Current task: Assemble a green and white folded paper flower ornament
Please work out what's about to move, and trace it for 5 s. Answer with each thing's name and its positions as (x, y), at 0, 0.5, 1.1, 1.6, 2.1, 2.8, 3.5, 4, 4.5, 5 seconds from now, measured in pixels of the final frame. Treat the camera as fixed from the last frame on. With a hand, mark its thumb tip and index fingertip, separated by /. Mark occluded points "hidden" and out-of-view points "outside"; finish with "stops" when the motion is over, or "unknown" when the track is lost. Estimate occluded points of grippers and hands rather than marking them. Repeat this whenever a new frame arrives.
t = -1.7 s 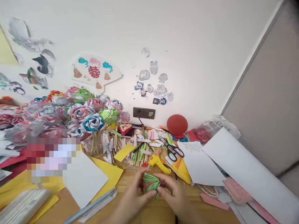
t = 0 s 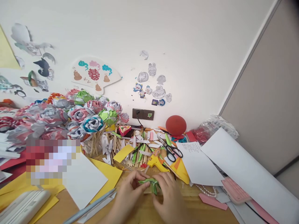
green and white folded paper flower: (152, 184) (154, 190) (152, 190) (163, 189) (166, 191) (163, 183) (163, 184) (164, 183) (164, 185) (165, 186)
left hand: (150, 181)/(143, 184) (148, 186)/(153, 186) (147, 187)/(149, 194) (158, 187)/(161, 195) (164, 188)/(161, 195) (168, 184)/(163, 184) (166, 182)/(164, 183) (166, 181)/(164, 184) (168, 182)/(167, 190) (169, 185)/(168, 195)
right hand: (157, 193)/(151, 180) (161, 199)/(149, 181) (154, 191)/(150, 188) (166, 188)/(164, 191) (168, 185)/(169, 193) (170, 189)/(162, 179) (170, 188)/(164, 186) (174, 186)/(172, 186) (170, 189)/(166, 187) (171, 190)/(167, 191)

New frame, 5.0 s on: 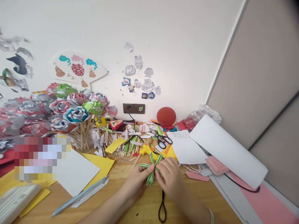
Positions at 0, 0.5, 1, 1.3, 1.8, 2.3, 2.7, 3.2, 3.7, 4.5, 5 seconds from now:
green and white folded paper flower: (152, 168) (154, 170) (155, 173) (154, 172) (155, 176) (154, 178) (156, 172) (154, 163) (156, 160) (151, 168) (152, 167)
left hand: (156, 166)/(156, 175) (156, 167)/(157, 173) (157, 171)/(158, 172) (155, 167)/(155, 171) (156, 172)/(157, 175) (158, 176)/(157, 178) (157, 168)/(157, 172) (153, 167)/(153, 161) (146, 172)/(156, 154) (153, 164)/(148, 153) (155, 169)/(153, 160)
right hand: (158, 170)/(155, 173) (157, 170)/(156, 174) (156, 172)/(159, 173) (155, 172)/(156, 174) (157, 176)/(158, 179) (156, 178)/(158, 181) (158, 172)/(158, 172) (161, 164)/(159, 162) (162, 158)/(159, 157) (157, 168)/(157, 167) (155, 170)/(152, 168)

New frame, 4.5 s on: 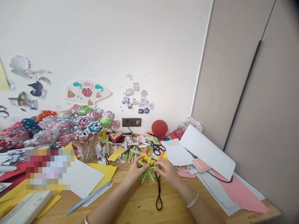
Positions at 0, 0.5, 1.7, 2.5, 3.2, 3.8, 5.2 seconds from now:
green and white folded paper flower: (149, 169) (150, 168) (150, 161) (151, 163) (151, 167) (150, 163) (152, 163)
left hand: (150, 165)/(146, 158) (152, 167)/(150, 162) (150, 163)/(150, 158) (148, 166)/(151, 161) (150, 165)/(149, 165) (147, 161)/(146, 158) (147, 165)/(149, 164)
right hand: (154, 169)/(153, 168) (153, 170)/(150, 169) (157, 163)/(154, 158) (151, 163)/(151, 162) (151, 163)/(153, 164) (155, 157)/(155, 156) (152, 165)/(150, 162)

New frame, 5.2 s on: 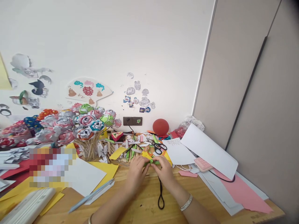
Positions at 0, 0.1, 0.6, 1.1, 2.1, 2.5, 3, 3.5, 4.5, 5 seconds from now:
green and white folded paper flower: (153, 162) (153, 162) (153, 162) (151, 173) (152, 172) (152, 172) (152, 172) (152, 173) (153, 176) (153, 178)
left hand: (149, 163)/(150, 163) (149, 163)/(151, 163) (149, 164)/(152, 166) (152, 167)/(150, 167) (151, 165)/(150, 167) (150, 164)/(148, 168) (149, 168)/(150, 168) (150, 169)/(150, 170) (148, 171)/(149, 174) (148, 174)/(150, 175)
right hand: (153, 164)/(152, 161) (154, 164)/(152, 162) (154, 164)/(152, 165) (151, 165)/(154, 166) (153, 166)/(154, 165) (153, 166)/(154, 166) (154, 165)/(154, 166) (153, 168)/(152, 166) (154, 170)/(153, 170) (154, 172)/(152, 173)

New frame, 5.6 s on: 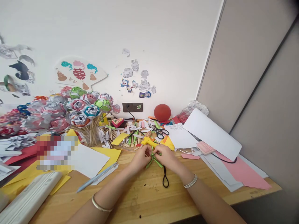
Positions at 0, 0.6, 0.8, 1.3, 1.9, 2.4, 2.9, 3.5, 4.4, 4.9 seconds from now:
left hand: (150, 157)/(153, 153) (152, 150)/(149, 153) (151, 150)/(149, 153) (151, 150)/(149, 153) (151, 150)/(148, 153) (150, 150)/(149, 153) (150, 151)/(150, 154) (151, 152)/(150, 155) (151, 150)/(150, 153) (151, 149)/(149, 153)
right hand: (157, 154)/(153, 155) (155, 155)/(150, 157) (155, 155)/(149, 157) (154, 156)/(149, 158) (153, 154)/(150, 154) (154, 156)/(151, 155) (153, 157)/(152, 158) (153, 158)/(150, 159) (153, 155)/(151, 155) (153, 155)/(150, 156)

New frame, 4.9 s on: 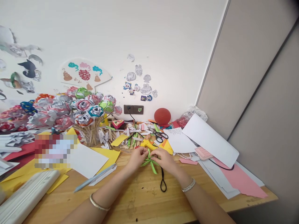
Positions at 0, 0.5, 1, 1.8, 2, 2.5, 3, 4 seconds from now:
green and white folded paper flower: (150, 160) (151, 157) (151, 146) (151, 151) (152, 154) (153, 154) (154, 153) (155, 153)
left hand: (150, 151)/(148, 155) (152, 151)/(148, 153) (149, 146)/(146, 146) (151, 148)/(150, 145) (146, 151)/(147, 148) (150, 152)/(152, 150) (153, 153)/(153, 152) (152, 151)/(152, 154)
right hand: (151, 157)/(149, 158) (152, 155)/(151, 156) (159, 143)/(158, 144) (155, 149)/(154, 149) (157, 152)/(154, 150) (155, 152)/(153, 151) (157, 151)/(154, 150) (155, 151)/(155, 150)

